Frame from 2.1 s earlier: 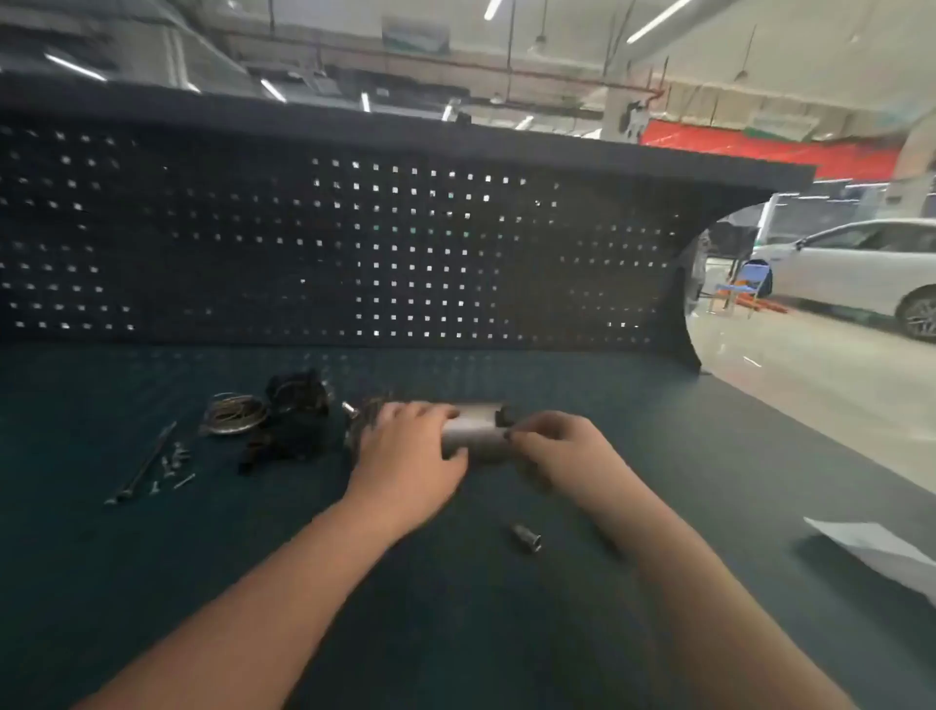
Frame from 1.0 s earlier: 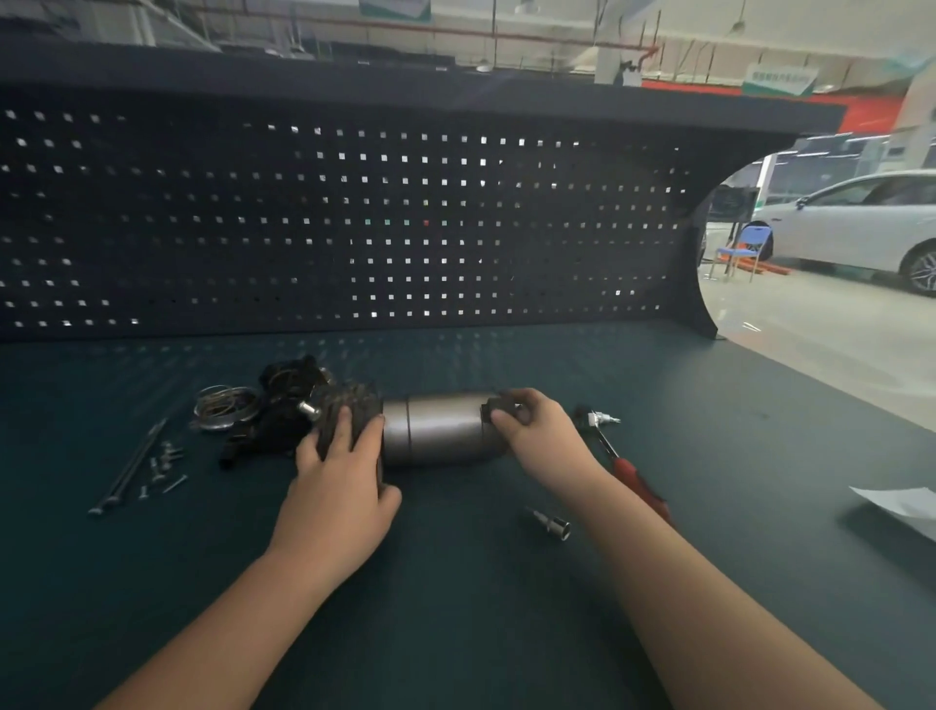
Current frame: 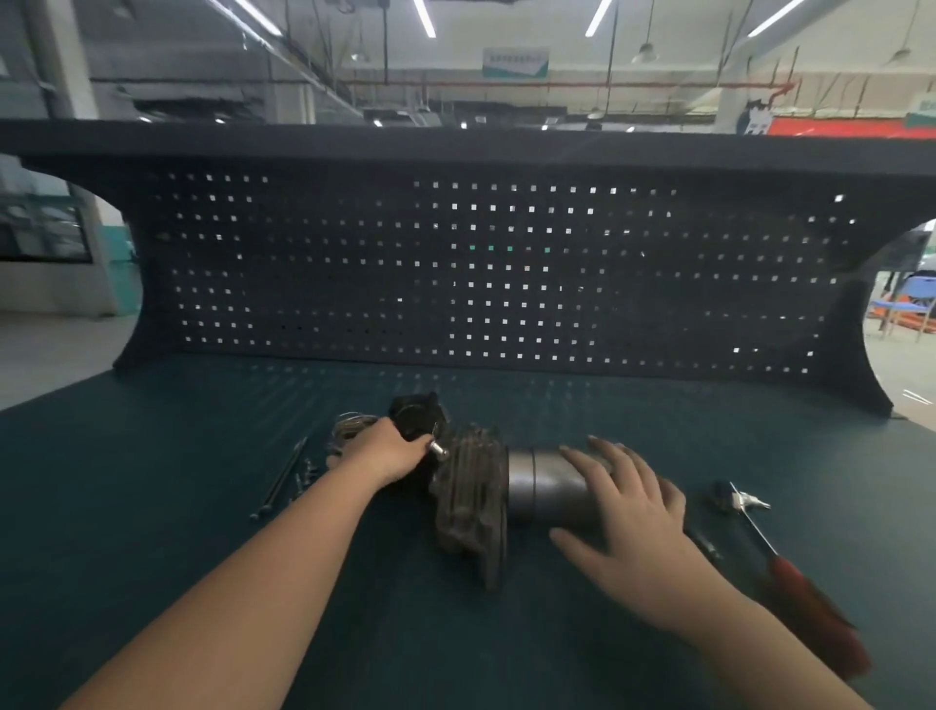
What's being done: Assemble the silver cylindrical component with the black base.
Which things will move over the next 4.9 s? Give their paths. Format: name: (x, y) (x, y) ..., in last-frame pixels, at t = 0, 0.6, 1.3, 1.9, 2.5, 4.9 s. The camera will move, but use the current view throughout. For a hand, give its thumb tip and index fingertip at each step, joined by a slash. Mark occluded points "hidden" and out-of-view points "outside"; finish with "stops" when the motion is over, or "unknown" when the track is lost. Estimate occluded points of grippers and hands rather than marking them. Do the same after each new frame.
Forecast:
silver cylindrical motor with dark metal base: (526, 489) (527, 482) (509, 473) stops
black cylindrical housing with label: (414, 427) (403, 430) (480, 379) (614, 419) (599, 438) (571, 435)
metal coil spring: (352, 426) (352, 426) (352, 426) (358, 422) (406, 378) hidden
left hand: (432, 434)/(406, 444) (433, 404)/(421, 420) (501, 440)/(483, 382) (355, 417)/(345, 392) (433, 380)/(423, 363) (530, 415)/(532, 402)
right hand: (552, 529)/(564, 444) (554, 536)/(557, 459) (541, 390)/(437, 423) (679, 390)/(631, 373) (639, 412)/(614, 408) (585, 492)/(600, 472)

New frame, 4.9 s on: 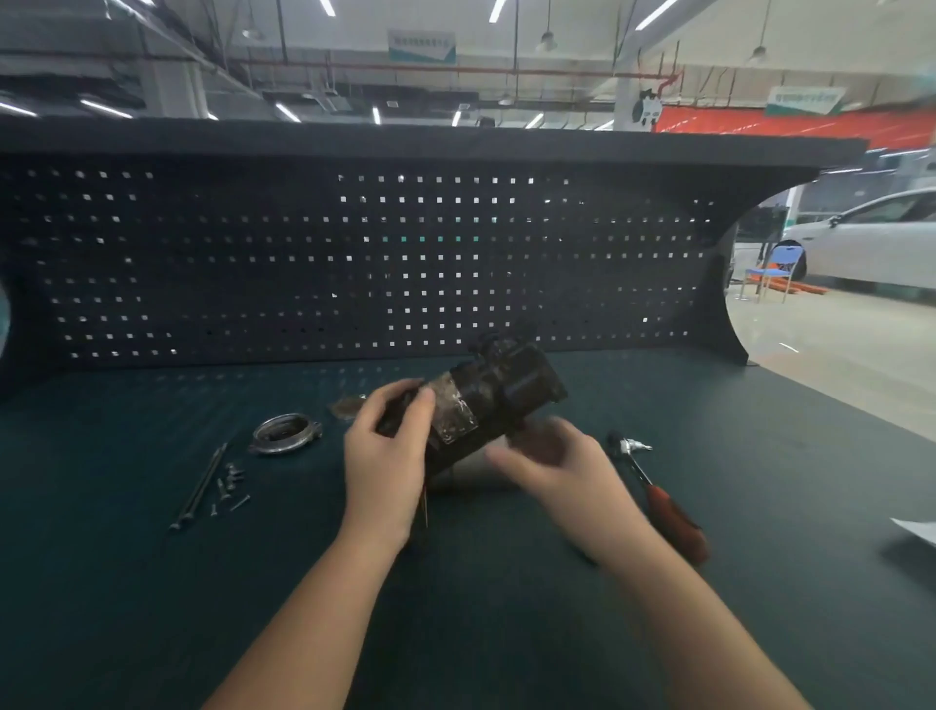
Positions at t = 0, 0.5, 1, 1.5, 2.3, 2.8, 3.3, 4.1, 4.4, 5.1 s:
silver cylindrical motor with dark metal base: (465, 471) (465, 471) (465, 471) (465, 471) (444, 455) (442, 451) (442, 448) (448, 447) (447, 445) (432, 441)
black cylindrical housing with label: (471, 405) (470, 422) (504, 471) (508, 486) (510, 483) (486, 496) (484, 501) (508, 492) (507, 489) (497, 479)
left hand: (433, 391)/(434, 380) (431, 410)/(428, 396) (509, 483)/(500, 422) (504, 482)/(480, 396) (427, 480)/(393, 433) (405, 464)/(391, 434) (445, 495)/(419, 451) (471, 524)/(409, 425) (462, 528)/(417, 428) (482, 550)/(401, 430)
right hand: (485, 452)/(499, 434) (602, 448)/(592, 439) (557, 365)/(557, 366) (504, 532)/(494, 464) (498, 529)/(488, 446) (484, 555)/(487, 464) (479, 556)/(472, 469) (569, 404)/(546, 431) (555, 401)/(521, 440) (500, 387)/(514, 406)

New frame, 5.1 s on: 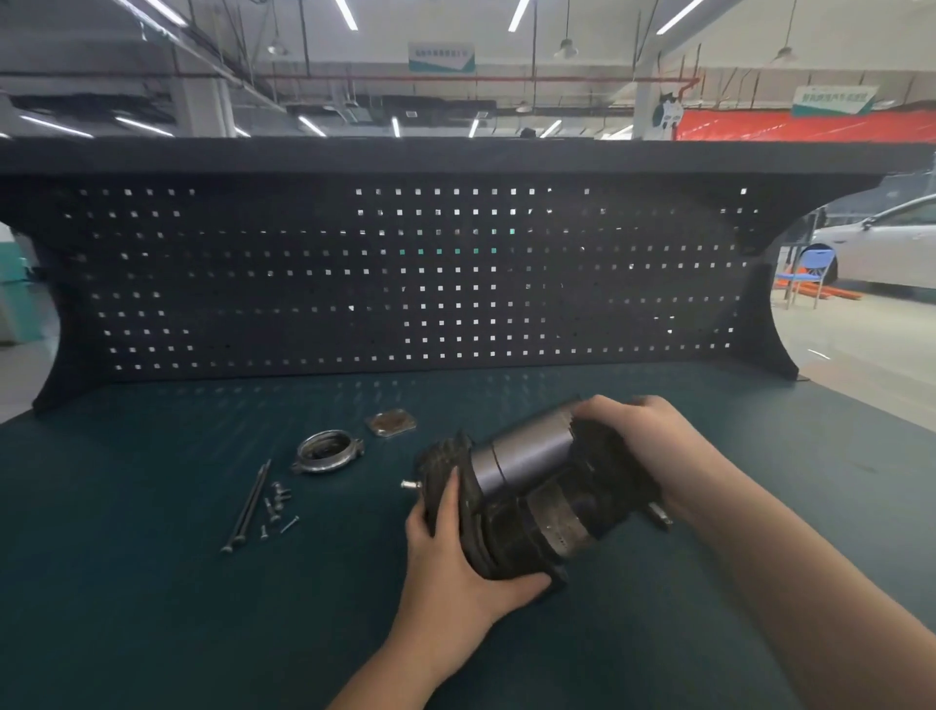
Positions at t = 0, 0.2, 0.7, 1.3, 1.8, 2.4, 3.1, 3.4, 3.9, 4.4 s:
silver cylindrical motor with dark metal base: (494, 468) (479, 471) (424, 488) (426, 478) (416, 484) (419, 475) (420, 473) (421, 476) (396, 474) (398, 475)
black cylindrical housing with label: (563, 509) (555, 503) (505, 506) (509, 498) (506, 481) (511, 467) (519, 464) (529, 461) (530, 452) (535, 441)
left hand: (550, 586)/(458, 455) (549, 567)/(430, 467) (521, 557)/(386, 526) (438, 462)/(442, 437) (449, 528)/(412, 450) (448, 527)/(412, 449) (441, 522)/(402, 457) (445, 528)/(403, 466) (418, 512)/(382, 464) (427, 520)/(385, 463)
right hand: (565, 412)/(576, 431) (538, 400)/(563, 410) (433, 377)/(473, 397) (442, 382)/(459, 392) (479, 402)/(444, 377) (537, 389)/(521, 384) (529, 430)/(548, 350) (526, 393)/(543, 373) (523, 403)/(535, 382) (555, 374)/(524, 379)

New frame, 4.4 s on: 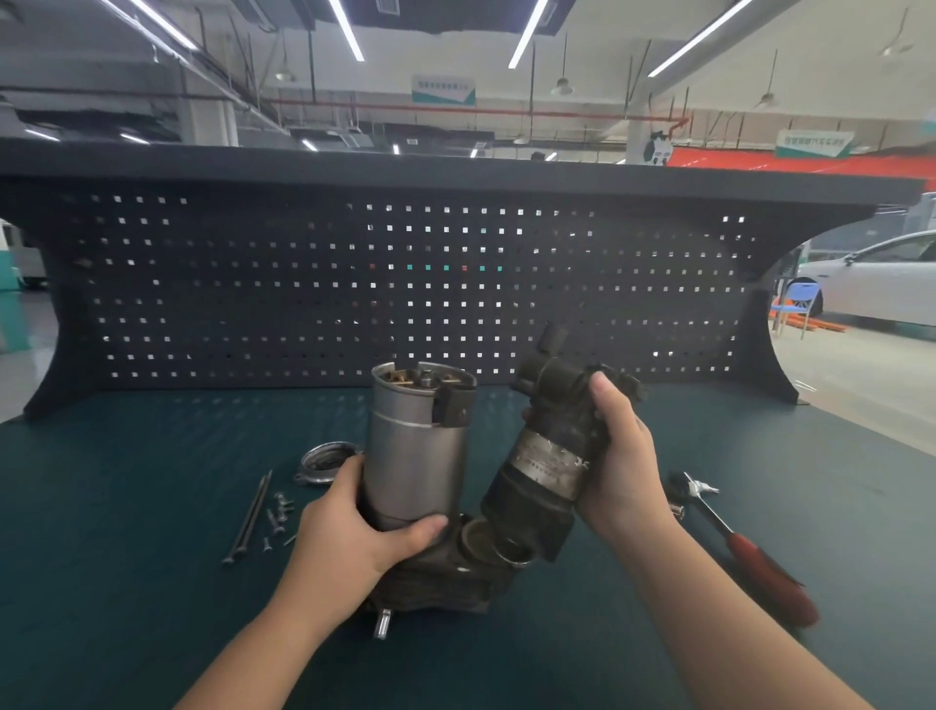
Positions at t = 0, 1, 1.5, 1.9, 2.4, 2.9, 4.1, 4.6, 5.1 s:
black cylindrical housing with label: (556, 451) (543, 449) (543, 446) (501, 456) (495, 463) (499, 466) (496, 478) (495, 482) (492, 487)
left hand: (445, 531)/(403, 471) (445, 528)/(401, 468) (440, 518)/(398, 467) (436, 524)/(397, 465) (438, 521)/(397, 470) (438, 519)/(396, 476) (429, 518)/(407, 470) (424, 516)/(404, 454) (440, 513)/(397, 429)
right hand: (580, 382)/(543, 389) (571, 390)/(569, 386) (569, 391)/(576, 377) (490, 394)/(497, 380) (472, 402)/(511, 396) (478, 417)/(514, 367) (478, 427)/(514, 375) (517, 434)/(517, 381) (517, 423)/(522, 381)

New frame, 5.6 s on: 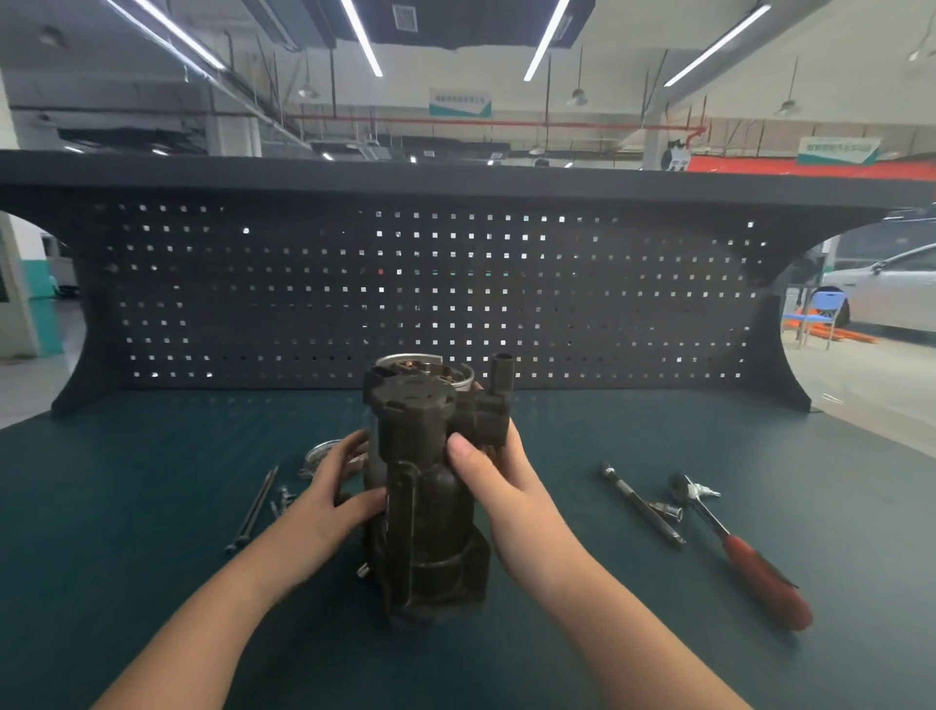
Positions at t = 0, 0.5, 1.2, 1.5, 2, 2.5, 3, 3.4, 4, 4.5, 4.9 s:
silver cylindrical motor with dark metal base: (374, 468) (433, 422) (445, 366) (455, 359) (457, 358) (443, 359) (470, 480) (465, 483) (478, 489) (480, 477) (474, 473)
black cylindrical housing with label: (427, 490) (357, 482) (417, 477) (441, 472) (444, 471) (433, 469) (426, 460) (422, 459) (437, 458) stops
left hand: (406, 483)/(380, 418) (368, 468)/(409, 476) (403, 457)/(435, 450) (417, 466)/(439, 433) (421, 455)/(432, 426) (396, 444)/(409, 420) (474, 559)/(391, 450) (463, 563)/(379, 447) (478, 565)/(423, 465) (463, 548)/(433, 465) (275, 518)/(287, 511)
right hand: (438, 451)/(438, 409) (340, 459)/(468, 379) (411, 438)/(473, 363) (436, 435)/(469, 371) (458, 404)/(461, 383) (445, 398)/(448, 376) (440, 394)/(456, 370) (436, 394)/(450, 379) (445, 395)/(462, 377) stops

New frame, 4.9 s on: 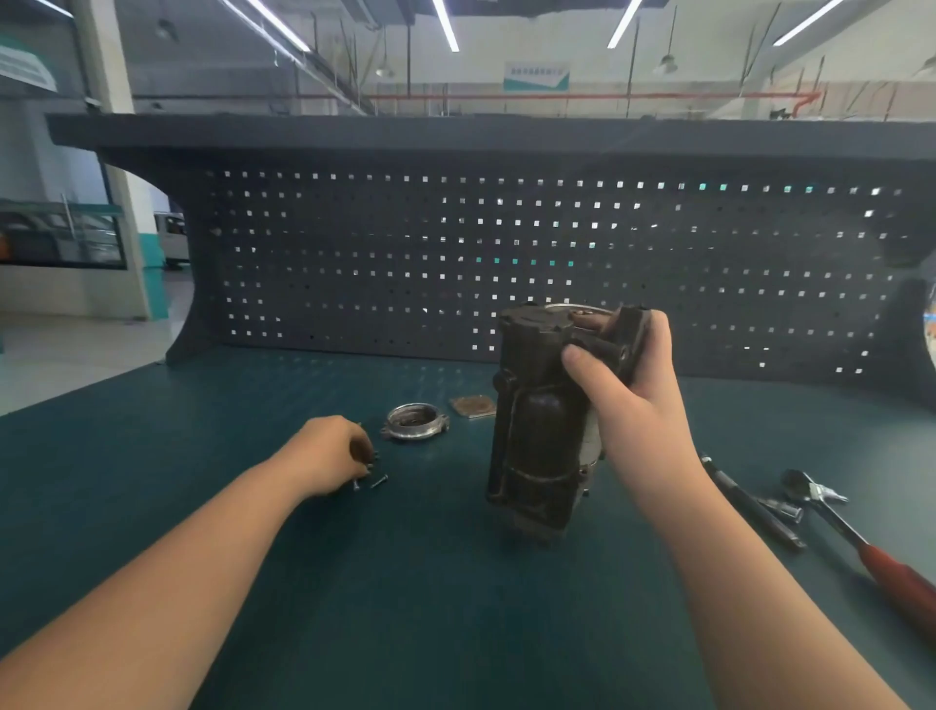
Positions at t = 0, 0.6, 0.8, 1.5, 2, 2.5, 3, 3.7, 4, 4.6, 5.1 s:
silver cylindrical motor with dark metal base: (591, 436) (594, 457) (591, 485) (598, 505) (600, 502) (611, 480) (622, 456) (618, 418) (591, 421) (562, 416) (571, 420)
black cylindrical housing with label: (544, 417) (545, 416) (544, 403) (544, 402) (545, 412) (555, 422) (614, 393) (546, 418) (542, 423) (507, 425) (514, 445)
small silver screw: hidden (409, 371) (584, 471) (569, 474) stops
left hand: (360, 471)/(371, 466) (396, 345)/(415, 350) (564, 448)/(574, 439) (573, 448)/(576, 437) (579, 493)/(583, 473) (506, 381)/(518, 339) (630, 335)/(657, 246) (657, 360)/(621, 346) (658, 379)/(629, 355) (563, 366)/(597, 323) (544, 376)/(567, 328)
right hand: (565, 352)/(586, 333) (565, 349)/(587, 340) (565, 349)/(589, 337) (566, 350)/(588, 342) (566, 351)/(587, 346) (571, 337)/(578, 332) (653, 314)/(599, 294) (638, 366)/(605, 368) (607, 454)/(600, 453) (595, 425)/(572, 445) (618, 421)/(599, 447)

